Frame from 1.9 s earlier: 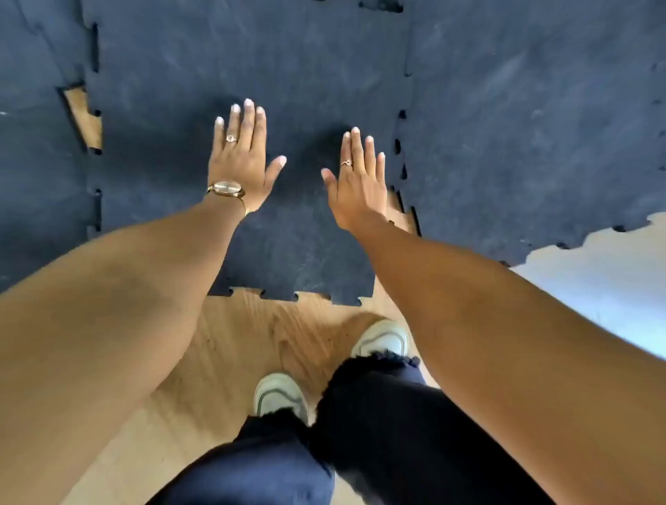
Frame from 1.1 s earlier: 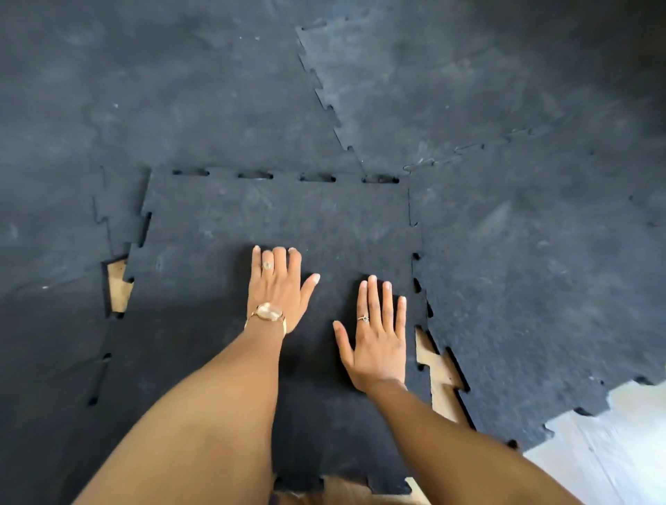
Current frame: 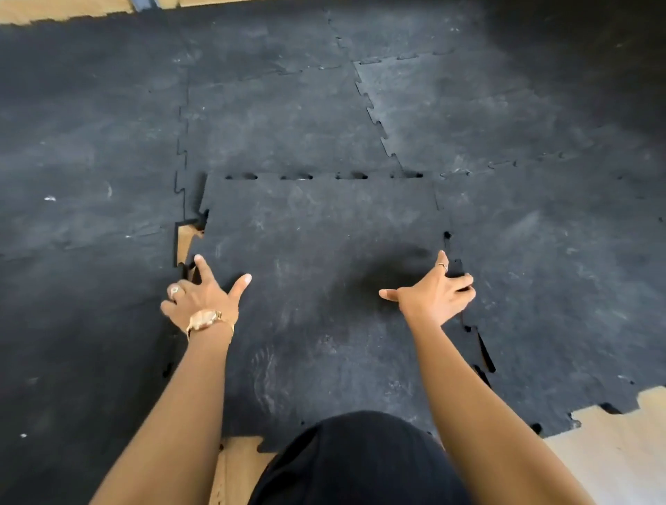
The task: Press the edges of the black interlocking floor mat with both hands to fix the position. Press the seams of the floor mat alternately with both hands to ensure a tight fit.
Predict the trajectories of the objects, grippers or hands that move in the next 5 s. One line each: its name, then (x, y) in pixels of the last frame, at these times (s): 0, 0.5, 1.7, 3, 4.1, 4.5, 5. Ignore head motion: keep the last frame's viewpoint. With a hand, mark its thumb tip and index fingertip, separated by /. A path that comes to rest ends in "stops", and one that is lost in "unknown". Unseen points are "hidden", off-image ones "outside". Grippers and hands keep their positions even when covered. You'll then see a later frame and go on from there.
black interlocking floor mat tile: (321, 289) (320, 298) (314, 320) (314, 314) (302, 299) (300, 301) (302, 295)
left hand: (246, 275)/(196, 258) (240, 304)/(185, 289) (216, 356)/(171, 374) (303, 278)/(276, 250) (391, 230)/(366, 182) (375, 207)/(357, 179) (347, 211)/(323, 192)
right hand: (380, 292)/(446, 256) (386, 287)/(438, 258) (382, 296)/(431, 264) (395, 267)/(444, 259) (398, 239)/(431, 225) (397, 239)/(427, 225) (377, 138)/(399, 118)

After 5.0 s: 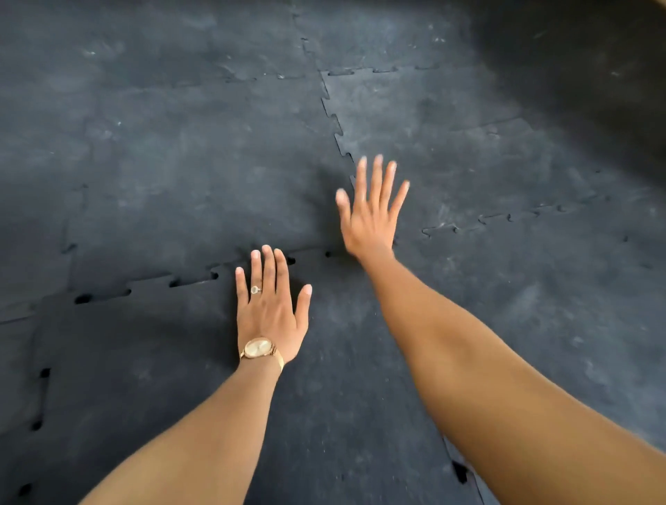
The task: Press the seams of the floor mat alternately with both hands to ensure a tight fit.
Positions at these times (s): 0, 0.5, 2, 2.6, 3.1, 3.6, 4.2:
black interlocking floor mat tile: (234, 414) (229, 408) (239, 462) (241, 464) (246, 476) (234, 480) (229, 485)
left hand: (303, 287)/(273, 256) (304, 286)/(274, 254) (338, 351)/(309, 316) (345, 365)/(315, 328) (354, 401)/(325, 359) stops
right hand: (345, 188)/(374, 161) (343, 198)/(364, 168) (400, 315)/(413, 282) (399, 376)/(415, 333) (406, 461)/(415, 401) (410, 425)/(418, 365) outside/(430, 446)

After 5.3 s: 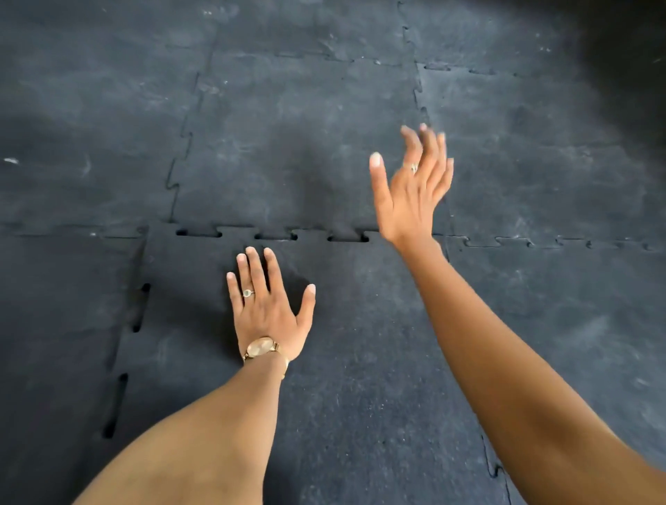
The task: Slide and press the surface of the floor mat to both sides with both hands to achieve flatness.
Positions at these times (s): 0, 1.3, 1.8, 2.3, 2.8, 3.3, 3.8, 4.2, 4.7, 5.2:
black interlocking floor mat tile: (297, 375) (306, 374) (313, 368) (306, 347) (301, 349) (305, 346) (306, 349) (299, 348) (297, 349) (309, 364)
left hand: (308, 285)/(263, 253) (213, 279)/(175, 251) (213, 276)/(177, 246) (132, 299)/(78, 287) (129, 299)/(81, 286) (133, 298)/(85, 285) (135, 299)/(81, 286) (136, 299)/(83, 286) (136, 300)/(79, 287) (133, 300)/(85, 288)
right hand: (376, 157)/(403, 135) (292, 190)/(321, 167) (225, 193)/(251, 168) (221, 195)/(252, 170) (122, 202)/(155, 169) (133, 191)/(174, 158) (195, 211)/(231, 176) (260, 203)/(301, 173) (227, 190)/(272, 152) (215, 323)/(249, 292)

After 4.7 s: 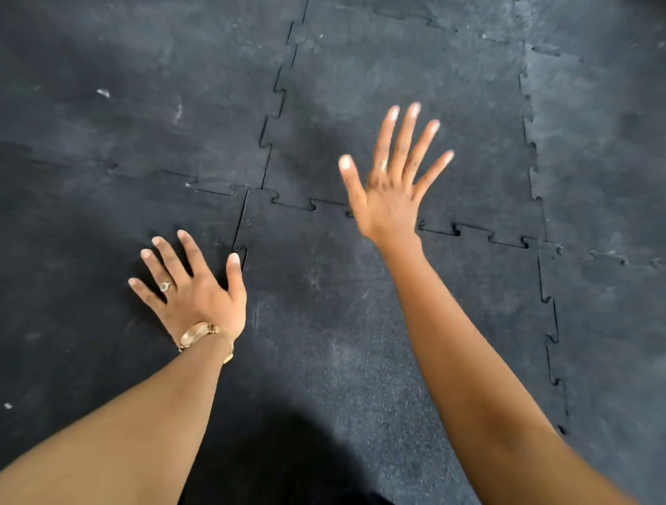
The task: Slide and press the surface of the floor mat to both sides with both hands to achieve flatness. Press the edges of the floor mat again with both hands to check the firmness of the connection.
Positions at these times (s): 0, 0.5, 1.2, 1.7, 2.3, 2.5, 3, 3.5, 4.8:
black interlocking floor mat tile: (390, 335) (402, 353) (381, 376) (383, 381) (386, 389) (389, 383) (389, 391) (393, 397) (390, 376)
left hand: (231, 261)/(177, 238) (230, 260)/(181, 240) (282, 275)/(274, 227) (251, 304)/(225, 258) (252, 360)/(222, 309) (260, 367)/(233, 319) (259, 408)/(233, 355) (243, 460)/(193, 404) (206, 321)/(164, 282)
right hand: (342, 161)/(391, 126) (307, 296)/(340, 269) stops

